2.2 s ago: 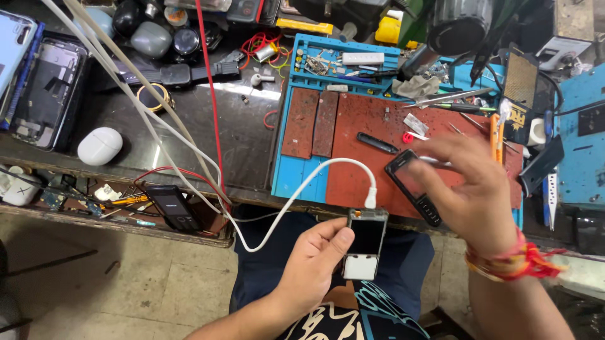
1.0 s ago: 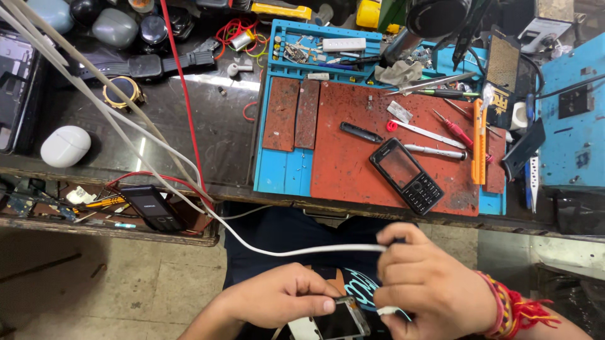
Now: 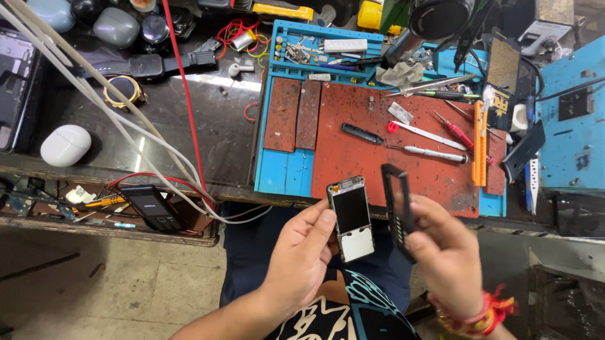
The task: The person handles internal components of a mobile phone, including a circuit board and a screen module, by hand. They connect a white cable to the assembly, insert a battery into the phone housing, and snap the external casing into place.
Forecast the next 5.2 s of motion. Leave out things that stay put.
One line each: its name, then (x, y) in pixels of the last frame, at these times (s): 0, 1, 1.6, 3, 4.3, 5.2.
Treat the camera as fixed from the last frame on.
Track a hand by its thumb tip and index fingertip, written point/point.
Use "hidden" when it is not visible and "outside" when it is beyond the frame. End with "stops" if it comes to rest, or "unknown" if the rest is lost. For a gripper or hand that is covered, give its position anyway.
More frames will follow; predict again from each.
phone body with screen module: (351, 219) (362, 218) (372, 231) (366, 244) (360, 241) (348, 244)
black phone front casing with keypad: (399, 212) (363, 216) (370, 232) (362, 244) (355, 242) (348, 241)
left hand: (328, 211)/(350, 195) (343, 224)/(362, 201) (358, 243)/(348, 204) (356, 268)/(349, 195) (359, 268)/(342, 200) (334, 247)/(335, 215)
right hand: (411, 235)/(409, 202) (352, 244)/(366, 218) (392, 250)/(379, 218) (371, 282)/(384, 243) (366, 281)/(371, 246) (369, 269)/(371, 241)

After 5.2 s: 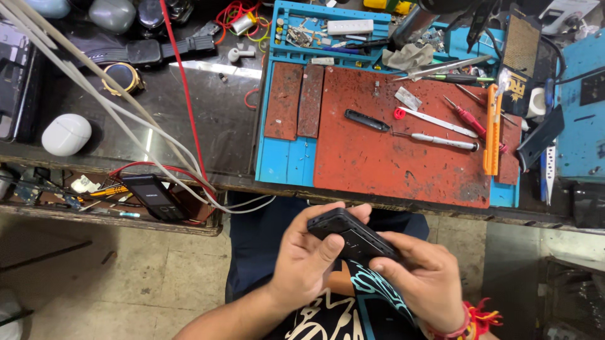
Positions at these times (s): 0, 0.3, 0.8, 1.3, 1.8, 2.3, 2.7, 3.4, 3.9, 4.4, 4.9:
phone body with screen module: (353, 236) (363, 238) (365, 270) (351, 268) (346, 255) (346, 244) (344, 236) (364, 243) (371, 249) (352, 252) (274, 246)
black phone front casing with keypad: (353, 233) (363, 236) (365, 266) (351, 264) (346, 253) (346, 241) (344, 234) (364, 242) (371, 249) (352, 252) (274, 246)
left hand: (338, 239)/(340, 206) (340, 260)/(345, 225) (362, 277)/(369, 251) (340, 256)/(350, 243) (348, 263)/(347, 242) (331, 253)/(320, 236) (328, 245)/(313, 232) (348, 251)/(335, 232) (341, 252)/(345, 207) (356, 273)/(357, 262) (296, 262)/(285, 246)
right hand: (374, 262)/(377, 233) (400, 245)/(409, 215) (385, 275)/(381, 259) (369, 267)/(370, 244) (370, 269)/(372, 252) (390, 253)/(392, 231) (380, 247)/(380, 236) (382, 249)/(396, 221) (413, 234)/(413, 214) (379, 243)/(369, 228) (298, 238)/(289, 209)

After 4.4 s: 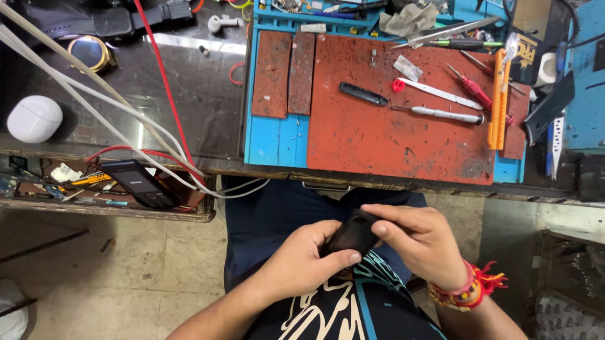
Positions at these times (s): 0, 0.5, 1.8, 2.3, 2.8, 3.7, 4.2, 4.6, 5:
phone body with screen module: (351, 237) (270, 231) (294, 251) (328, 262) (333, 262) (334, 253) (336, 255) (340, 267) (339, 264)
black phone front casing with keypad: (351, 237) (270, 231) (292, 251) (326, 262) (331, 262) (332, 253) (336, 255) (340, 267) (339, 264)
white charging cable: (222, 196) (222, 196) (300, 210) (324, 208) (305, 201) (296, 204) (302, 200) (307, 200) (307, 199)
left hand: (355, 258)/(356, 247) (293, 248)/(283, 231) (309, 272)/(294, 250) (330, 282)/(317, 253) (334, 279)/(318, 251) (338, 267)/(318, 247) (351, 272)/(346, 255) (349, 284)/(348, 263) (351, 280)/(348, 260)
right hand: (379, 227)/(369, 211) (296, 223)/(286, 193) (414, 226)/(415, 218) (400, 246)/(399, 238) (365, 259)/(373, 253) (366, 253)/(372, 249) (370, 255)/(374, 248) (376, 265)/(382, 256) (371, 269)/(376, 260)

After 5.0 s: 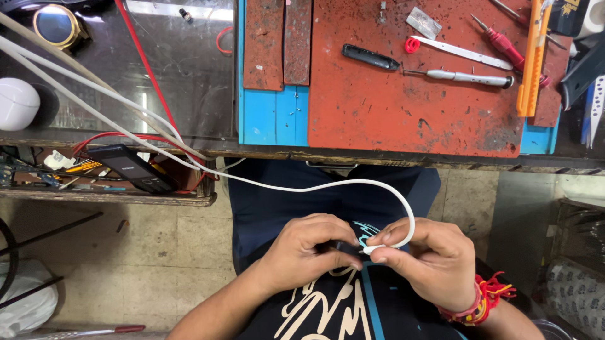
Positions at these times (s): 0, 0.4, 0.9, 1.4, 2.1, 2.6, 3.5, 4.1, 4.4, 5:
phone body with screen module: (344, 248) (340, 240) (338, 233) (337, 219) (346, 211) (350, 211) (346, 207) (341, 208) (344, 206) (351, 197)
black phone front casing with keypad: (344, 248) (340, 240) (338, 233) (337, 219) (346, 211) (350, 211) (346, 207) (341, 208) (344, 206) (351, 197)
white charging cable: (288, 190) (288, 190) (283, 184) (273, 184) (277, 194) (276, 199) (250, 233) (255, 235) (254, 238) (268, 225)
left hand: (357, 265)/(353, 244) (359, 255)/(350, 239) (360, 247)/(351, 232) (353, 227)/(346, 216) (332, 208)/(349, 192) (335, 205)/(357, 192) (336, 205)/(328, 186) (330, 196)/(342, 185) (331, 201)/(340, 177) (325, 204)/(347, 200)
right hand: (378, 253)/(385, 244) (367, 248)/(380, 236) (364, 236)/(372, 227) (369, 223)/(367, 198) (354, 230)/(342, 211) (360, 229)/(344, 210) (361, 220)/(350, 205) (376, 218)/(347, 209) (349, 233)/(349, 209) (348, 225)/(362, 200)

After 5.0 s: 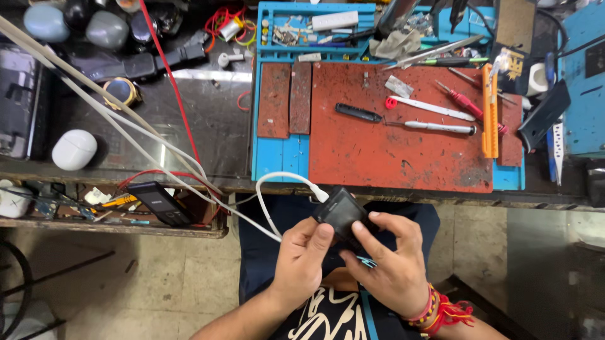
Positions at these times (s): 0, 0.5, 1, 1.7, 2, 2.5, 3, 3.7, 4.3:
phone body with screen module: (348, 223) (300, 201) (291, 198) (360, 156) (361, 157) (358, 162) (342, 163) stops
black phone front casing with keypad: (348, 223) (300, 201) (293, 198) (360, 156) (361, 157) (358, 162) (342, 163) stops
white charging cable: (278, 236) (251, 199) (259, 171) (289, 157) (293, 160) (305, 205) stops
black phone back cover: (544, 115) (544, 115) (544, 115) (544, 115) (544, 115) (544, 115) (544, 115) (541, 106) (479, 136)
left hand: (325, 228)/(344, 226) (269, 204)/(294, 183) (292, 207)/(278, 157) (368, 182)/(375, 155) (356, 185)/(371, 158) (348, 189)/(369, 163) (357, 206)/(366, 186) (336, 231)/(339, 212) (310, 221)/(312, 209)
right hand: (346, 250)/(356, 224) (341, 259)/(340, 241) (343, 260)/(339, 241) (342, 263)/(334, 250) (348, 251)/(344, 238) (363, 246)/(360, 232) (430, 207)/(437, 197) (519, 122)/(551, 113) (479, 176)/(490, 153)

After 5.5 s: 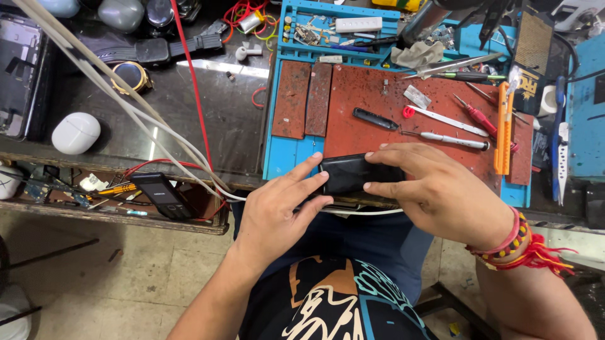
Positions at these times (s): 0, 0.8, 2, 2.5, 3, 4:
phone body with screen module: (359, 177) (364, 170) (364, 170) (364, 170) (364, 170) (344, 158)
black phone front casing with keypad: (359, 179) (364, 170) (364, 170) (364, 170) (364, 170) (344, 158)
white charging cable: (326, 211) (326, 211) (326, 211) (326, 211) (326, 211) (326, 169)
black phone back cover: (361, 174) (529, 118) (542, 124) (551, 117) stops
left hand: (328, 202)/(322, 176) (332, 198)/(333, 173) (331, 197)/(332, 172) (331, 197)/(332, 173) (328, 198)/(323, 173) (344, 152)/(360, 135)
right hand: (401, 198)/(366, 189) (520, 155)/(538, 140) (516, 141)/(530, 128) (478, 151)/(487, 143) (482, 157)/(488, 147) (497, 154)/(497, 146)

